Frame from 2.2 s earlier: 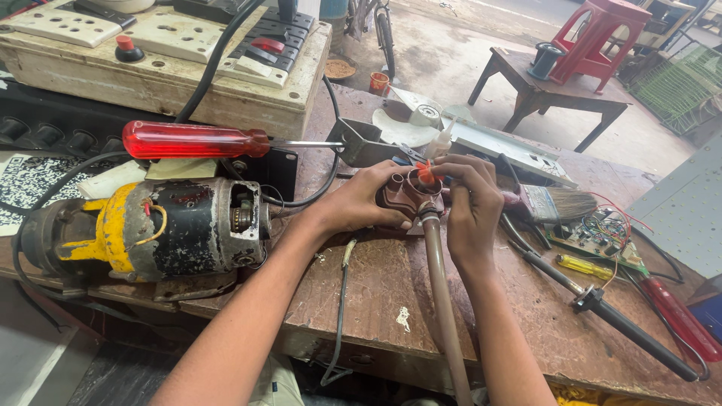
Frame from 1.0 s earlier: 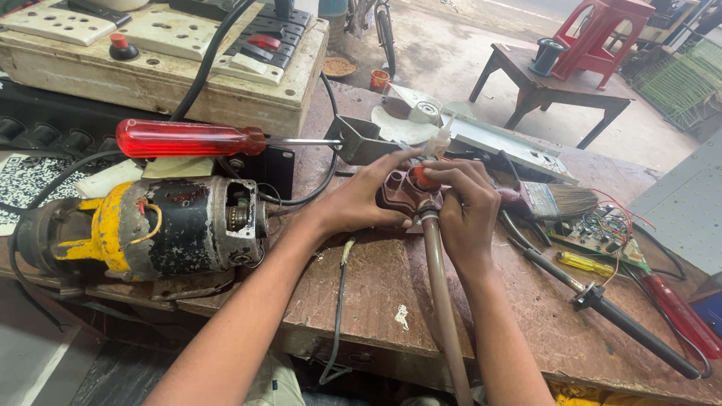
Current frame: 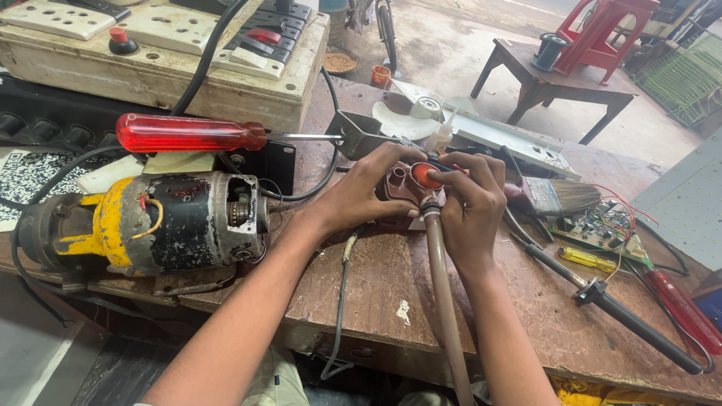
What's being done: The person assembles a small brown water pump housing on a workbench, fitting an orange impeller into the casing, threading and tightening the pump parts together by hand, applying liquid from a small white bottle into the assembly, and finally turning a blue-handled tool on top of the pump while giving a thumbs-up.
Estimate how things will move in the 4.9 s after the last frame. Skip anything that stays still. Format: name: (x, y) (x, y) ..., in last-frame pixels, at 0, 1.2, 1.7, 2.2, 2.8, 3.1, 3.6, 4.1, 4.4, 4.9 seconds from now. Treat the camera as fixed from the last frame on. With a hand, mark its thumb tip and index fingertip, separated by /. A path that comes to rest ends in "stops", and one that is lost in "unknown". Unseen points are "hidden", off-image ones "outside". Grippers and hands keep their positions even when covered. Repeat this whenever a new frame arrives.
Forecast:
left hand: (414, 213)/(424, 156) (414, 216)/(423, 171) (416, 217)/(423, 173) (414, 215)/(422, 169) (414, 214)/(423, 161) (414, 212)/(417, 156) (415, 213)/(411, 155) (415, 213)/(412, 156) stops

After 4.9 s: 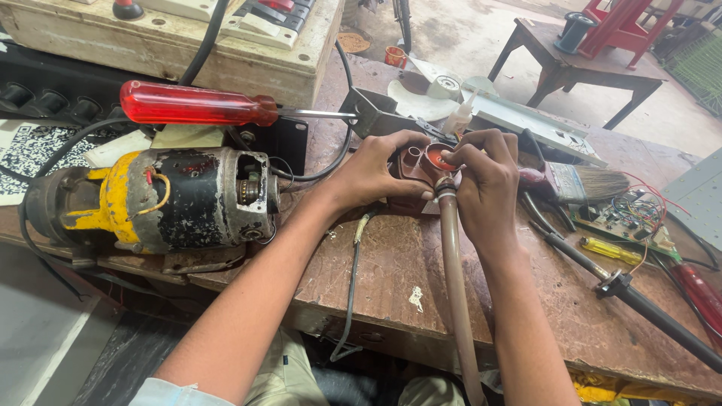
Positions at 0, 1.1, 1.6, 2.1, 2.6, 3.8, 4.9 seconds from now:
right hand: (466, 166)/(450, 159) (470, 170)/(448, 158) (468, 169)/(446, 156) (468, 165)/(450, 160) (469, 167)/(450, 159) (469, 169)/(446, 155) (443, 158)/(446, 155)

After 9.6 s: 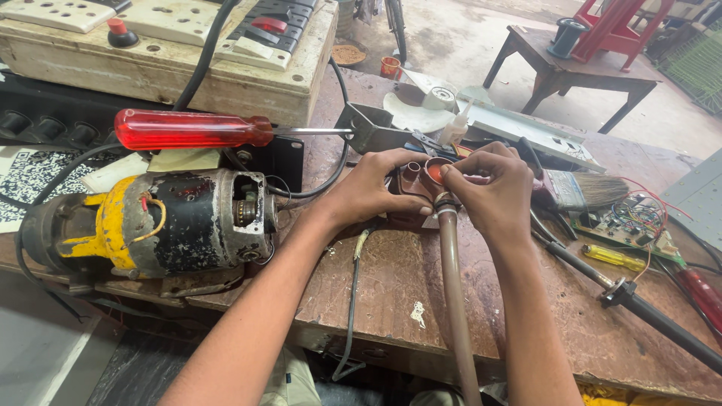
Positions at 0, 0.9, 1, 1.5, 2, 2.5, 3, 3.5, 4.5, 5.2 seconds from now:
right hand: (448, 171)/(451, 166) (445, 169)/(450, 164) (444, 169)/(450, 163) (442, 169)/(449, 162) (446, 170)/(450, 165) (443, 168)/(448, 164) (444, 169)/(450, 164) (442, 166)/(447, 159) (479, 135)/(502, 115) outside

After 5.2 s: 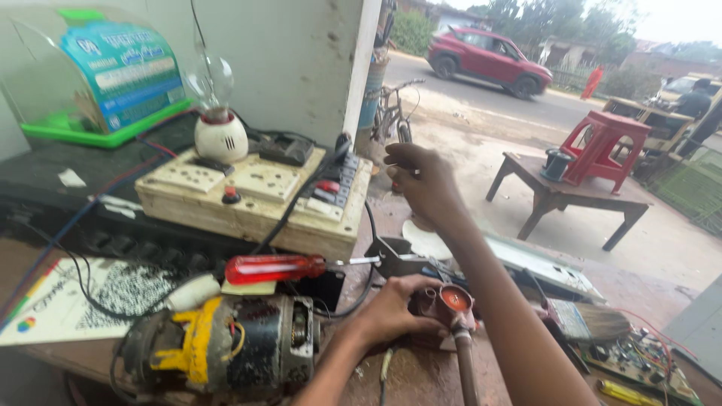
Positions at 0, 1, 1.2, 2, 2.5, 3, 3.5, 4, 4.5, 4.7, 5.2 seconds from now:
small white nozzle bottle: (465, 260) (465, 260) (465, 260) (465, 260) (465, 260) (467, 258) (471, 256) (496, 253) (525, 289) (512, 297) (508, 300)
right hand: (389, 167)/(388, 146) (312, 190)/(341, 196) (319, 193)/(348, 192) (513, 220)/(536, 209) (472, 269)/(502, 246) (463, 269)/(484, 236) (467, 261)/(492, 239) (506, 254)/(514, 234) (535, 284)/(526, 268) (521, 292)/(505, 279) (513, 285)/(507, 285)

